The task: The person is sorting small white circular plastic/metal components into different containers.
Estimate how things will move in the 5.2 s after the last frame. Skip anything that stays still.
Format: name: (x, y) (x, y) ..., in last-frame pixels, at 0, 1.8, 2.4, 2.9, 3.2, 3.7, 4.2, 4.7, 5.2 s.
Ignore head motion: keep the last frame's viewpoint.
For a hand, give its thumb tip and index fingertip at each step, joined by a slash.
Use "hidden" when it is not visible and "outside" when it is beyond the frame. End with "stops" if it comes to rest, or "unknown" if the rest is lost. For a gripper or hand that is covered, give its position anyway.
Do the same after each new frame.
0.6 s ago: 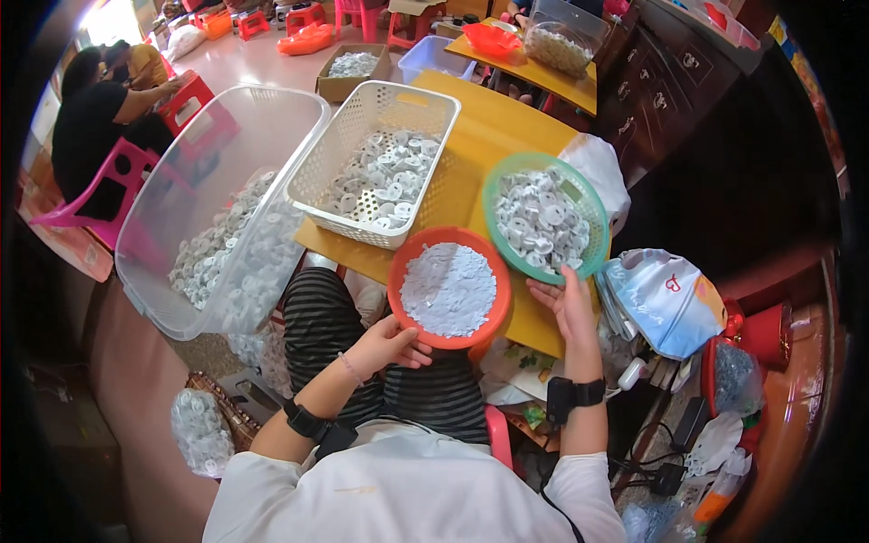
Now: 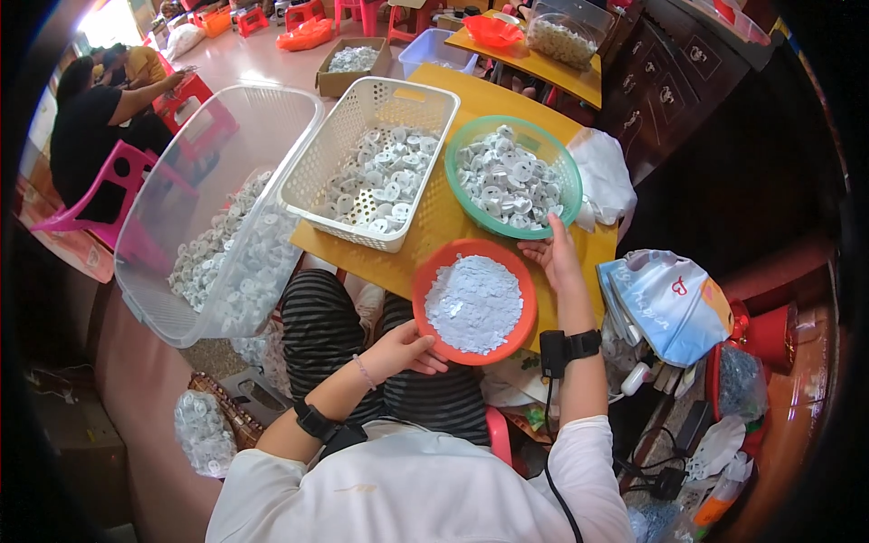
orange bowl of small white pieces: (474, 301) (509, 301) (509, 301) (509, 301) (509, 301) (509, 301) (509, 301) (509, 301) (501, 301)
left hand: (434, 336)/(440, 334) (340, 351)/(342, 351) (339, 354)/(340, 351) (332, 358)/(333, 354) (334, 363)/(335, 357) (339, 366)/(339, 355) (341, 358)/(343, 352) (319, 337)/(329, 346) (409, 322)/(412, 326)
right hand: (554, 213)/(536, 218) (571, 310)/(573, 302) (572, 312)/(572, 303) (568, 310)/(568, 302) (571, 312)/(571, 304) (572, 312)/(573, 304) (573, 313)/(573, 306) (563, 313)/(563, 306) (553, 311)/(562, 300)

